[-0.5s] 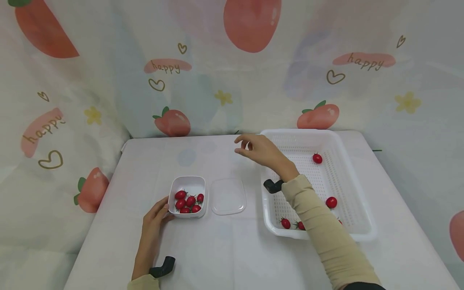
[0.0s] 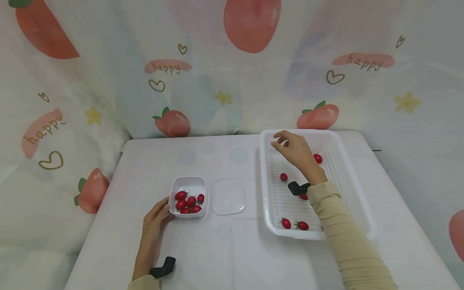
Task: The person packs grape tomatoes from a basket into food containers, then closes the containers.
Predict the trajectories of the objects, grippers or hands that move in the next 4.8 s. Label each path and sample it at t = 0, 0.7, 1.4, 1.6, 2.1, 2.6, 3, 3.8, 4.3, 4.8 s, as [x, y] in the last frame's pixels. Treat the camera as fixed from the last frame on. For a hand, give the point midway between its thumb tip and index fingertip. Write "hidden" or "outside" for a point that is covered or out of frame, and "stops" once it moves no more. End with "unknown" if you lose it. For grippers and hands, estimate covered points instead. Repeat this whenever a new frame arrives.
red grape tomato: [318, 159] [315, 158] [312, 157] [310, 158] [309, 159] [305, 155] [296, 149] [263, 140] [233, 145] [208, 160]
right hand: [281, 141] [317, 146] [316, 155] [316, 157] [315, 159] [309, 156] [301, 149] [268, 140] [238, 146] [213, 160]

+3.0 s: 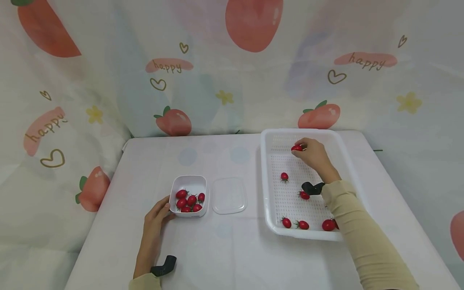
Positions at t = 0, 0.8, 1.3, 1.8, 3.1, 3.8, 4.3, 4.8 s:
red grape tomato: [297, 148] [264, 139] [234, 144] [209, 159] [189, 193] [188, 191] [189, 190] [192, 189]
right hand: [302, 149] [269, 139] [239, 145] [214, 159] [197, 194] [197, 193] stops

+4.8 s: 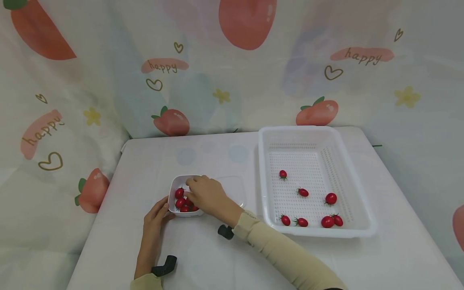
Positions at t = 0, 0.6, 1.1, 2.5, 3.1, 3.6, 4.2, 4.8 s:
red grape tomato: [283, 174] [283, 174] [283, 174] [283, 174] [282, 174] [282, 175] [282, 177] [278, 165]
right hand: [196, 190] [207, 183] [237, 174] [289, 172] [291, 175] [291, 176] [293, 176] [291, 163]

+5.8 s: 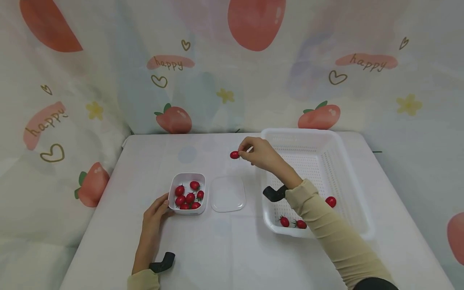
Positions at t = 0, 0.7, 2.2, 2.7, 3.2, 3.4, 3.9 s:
red grape tomato: [235, 155] [202, 172] [187, 191] stops
right hand: [248, 154] [214, 169] [199, 188] [200, 184] [223, 176] [239, 174] [274, 178]

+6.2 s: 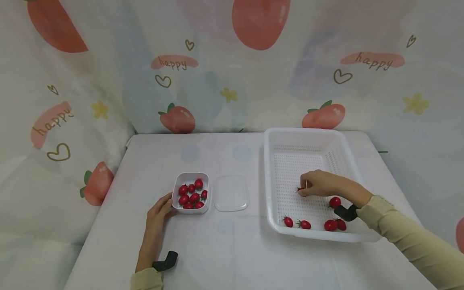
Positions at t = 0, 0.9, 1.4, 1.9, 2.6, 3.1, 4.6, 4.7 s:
red grape tomato: [302, 190] [270, 170] [240, 171] [210, 179] [189, 190] stops
right hand: [307, 194] [278, 174] [248, 174] [220, 182] [197, 193] [196, 195] [225, 183] [231, 182]

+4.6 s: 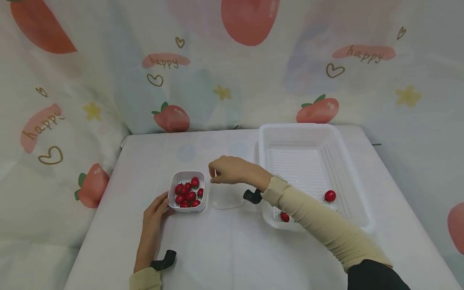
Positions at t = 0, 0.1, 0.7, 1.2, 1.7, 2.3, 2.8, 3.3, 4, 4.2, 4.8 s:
red grape tomato: [285, 217] [285, 217] [285, 217] [285, 217] [285, 217] [282, 216] [281, 217] [282, 213] [274, 197] [266, 194] [233, 188]
right hand: [221, 180] [227, 179] [259, 184] [280, 195] [288, 209] [291, 214] [290, 218] [292, 215] [284, 199] [276, 196] [244, 189]

